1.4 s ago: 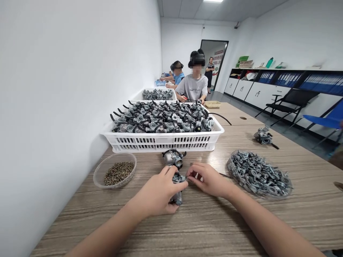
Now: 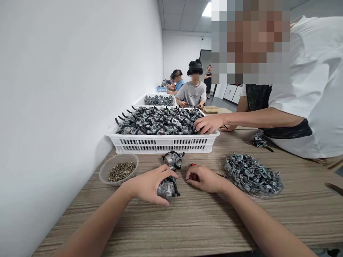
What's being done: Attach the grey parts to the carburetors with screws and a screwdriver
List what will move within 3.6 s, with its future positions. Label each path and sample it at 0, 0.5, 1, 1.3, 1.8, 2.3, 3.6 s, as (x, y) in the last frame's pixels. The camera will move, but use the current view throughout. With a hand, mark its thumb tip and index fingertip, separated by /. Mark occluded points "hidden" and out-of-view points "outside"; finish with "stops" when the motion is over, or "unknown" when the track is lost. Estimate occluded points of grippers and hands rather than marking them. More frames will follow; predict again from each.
silver carburetor with black hose: (168, 188) (171, 187) (172, 184) (171, 183) (176, 183) (175, 186) (172, 190)
left hand: (168, 207)/(178, 179) (175, 208)/(180, 181) (176, 207)/(177, 175) (174, 202)/(176, 171) (178, 202)/(180, 175) (179, 205)/(176, 172) (166, 205)/(174, 178)

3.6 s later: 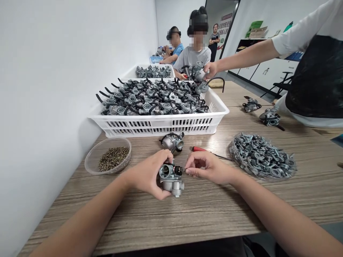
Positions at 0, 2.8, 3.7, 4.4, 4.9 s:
small grey metal part: hidden hidden (177, 169) (181, 164) (182, 162)
left hand: (165, 193)/(173, 165) (138, 137)/(136, 137) (174, 193)/(177, 173) (178, 170)/(185, 159) (182, 171)/(186, 160)
right hand: (185, 173)/(187, 172) (247, 153)/(248, 148) (177, 172)/(173, 166) (185, 165)/(184, 160) (182, 166)/(185, 165)

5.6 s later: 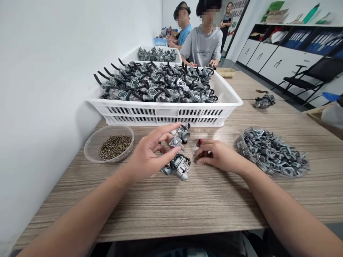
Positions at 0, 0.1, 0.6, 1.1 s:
small grey metal part: (176, 141) (174, 140) (181, 146) (187, 152)
small screw: (196, 161) (195, 158) (191, 152) (194, 153)
left hand: (179, 149)/(181, 127) (178, 147)/(180, 129) (187, 154)/(185, 140) (190, 158)/(193, 144)

